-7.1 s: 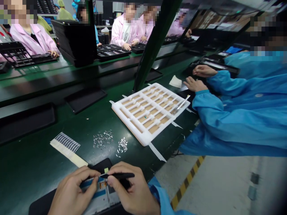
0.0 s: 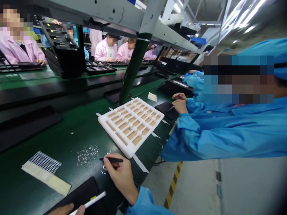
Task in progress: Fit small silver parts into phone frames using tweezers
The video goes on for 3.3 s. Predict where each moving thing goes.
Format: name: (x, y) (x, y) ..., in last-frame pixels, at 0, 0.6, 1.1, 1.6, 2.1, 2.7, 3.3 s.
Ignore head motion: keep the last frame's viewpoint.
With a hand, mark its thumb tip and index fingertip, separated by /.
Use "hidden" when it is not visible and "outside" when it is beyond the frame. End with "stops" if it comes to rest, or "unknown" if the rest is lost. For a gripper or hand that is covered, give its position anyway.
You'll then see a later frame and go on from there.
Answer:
black tweezers: (112, 159) (111, 158) (111, 194) (103, 192) (105, 192) (106, 200) (106, 200)
right hand: (105, 158)/(104, 159) (103, 158)/(102, 158) (102, 199)/(97, 199) (94, 199)/(89, 201) (95, 195)/(91, 198) (95, 204)/(88, 202) (96, 202)/(90, 201)

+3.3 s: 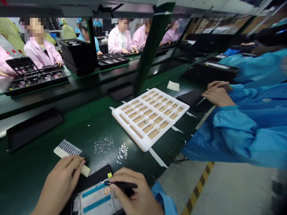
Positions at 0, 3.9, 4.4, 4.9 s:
black tweezers: (122, 185) (149, 182) (138, 173) (145, 164)
phone frame with bright yellow tab: (96, 199) (52, 154) hidden hidden
left hand: (84, 165)/(84, 161) (50, 164)/(48, 148) unknown
right hand: (113, 184)/(108, 183) (150, 175)/(132, 173) (149, 166)/(129, 166) (139, 160)/(132, 159)

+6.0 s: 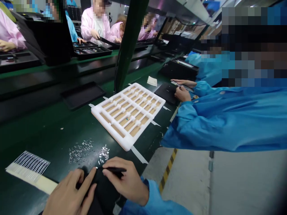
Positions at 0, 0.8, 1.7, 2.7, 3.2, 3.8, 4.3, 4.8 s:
black tweezers: (112, 169) (114, 164) (110, 162) (113, 164) (111, 165) (105, 155) (117, 159) (110, 155)
left hand: (92, 186)/(95, 168) (91, 181)/(95, 164) (91, 181)/(91, 163) (91, 182)/(90, 163) (91, 182)/(89, 165) (90, 179)/(91, 162) (91, 180)/(92, 162) (91, 179)/(90, 160)
right hand: (105, 170)/(101, 169) (107, 165)/(104, 164) (100, 164)/(99, 163) (106, 166)/(103, 164) (104, 167)/(101, 166) (96, 157)/(97, 160) (110, 159)/(107, 158) (101, 157)/(100, 157)

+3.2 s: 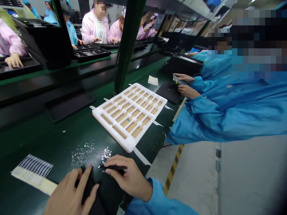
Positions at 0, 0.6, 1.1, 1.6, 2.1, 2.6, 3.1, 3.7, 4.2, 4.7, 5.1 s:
black tweezers: (113, 167) (107, 157) (119, 161) (112, 158) (110, 154) (116, 165) (117, 162) (110, 154) (120, 166) stops
left hand: (94, 185)/(91, 168) (93, 182)/(93, 165) (94, 183)/(94, 165) (93, 182)/(93, 162) (93, 179)/(94, 160) (93, 180)/(95, 159) (93, 180)/(94, 159) (92, 177)/(94, 158) (92, 177)/(94, 157) (93, 178)/(93, 158) (94, 179)/(93, 159)
right hand: (107, 170)/(103, 169) (98, 160)/(99, 163) (112, 161)/(109, 160) (103, 160)/(102, 159) (101, 156)/(102, 157) (108, 166)/(105, 164) (107, 162)/(105, 162) (102, 155)/(102, 157) (112, 166)/(109, 165) stops

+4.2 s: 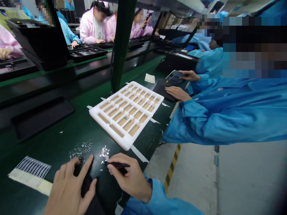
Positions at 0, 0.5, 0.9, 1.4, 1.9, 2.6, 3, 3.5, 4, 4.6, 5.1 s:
black tweezers: (117, 164) (116, 164) (116, 162) (102, 156) (116, 161) (118, 166) (107, 161) (103, 158) (116, 170) (114, 172) (102, 161)
left hand: (90, 177)/(91, 157) (91, 177)/(91, 157) (92, 178)/(90, 159) (88, 181)/(86, 162) (90, 180)/(89, 161) (91, 182)/(86, 162) (89, 183)/(85, 166) (90, 183)/(87, 165) (91, 184)/(87, 164) (90, 184)/(87, 164) (88, 183)/(83, 168)
right hand: (109, 165)/(106, 163) (109, 164)/(106, 163) (108, 163)/(105, 163) (91, 158)/(93, 160) (107, 161)/(105, 160) (109, 166)/(106, 165) (96, 164)/(98, 164) (93, 160)/(94, 162) (110, 172)/(107, 170) (106, 175)/(102, 173) (92, 164)/(94, 165)

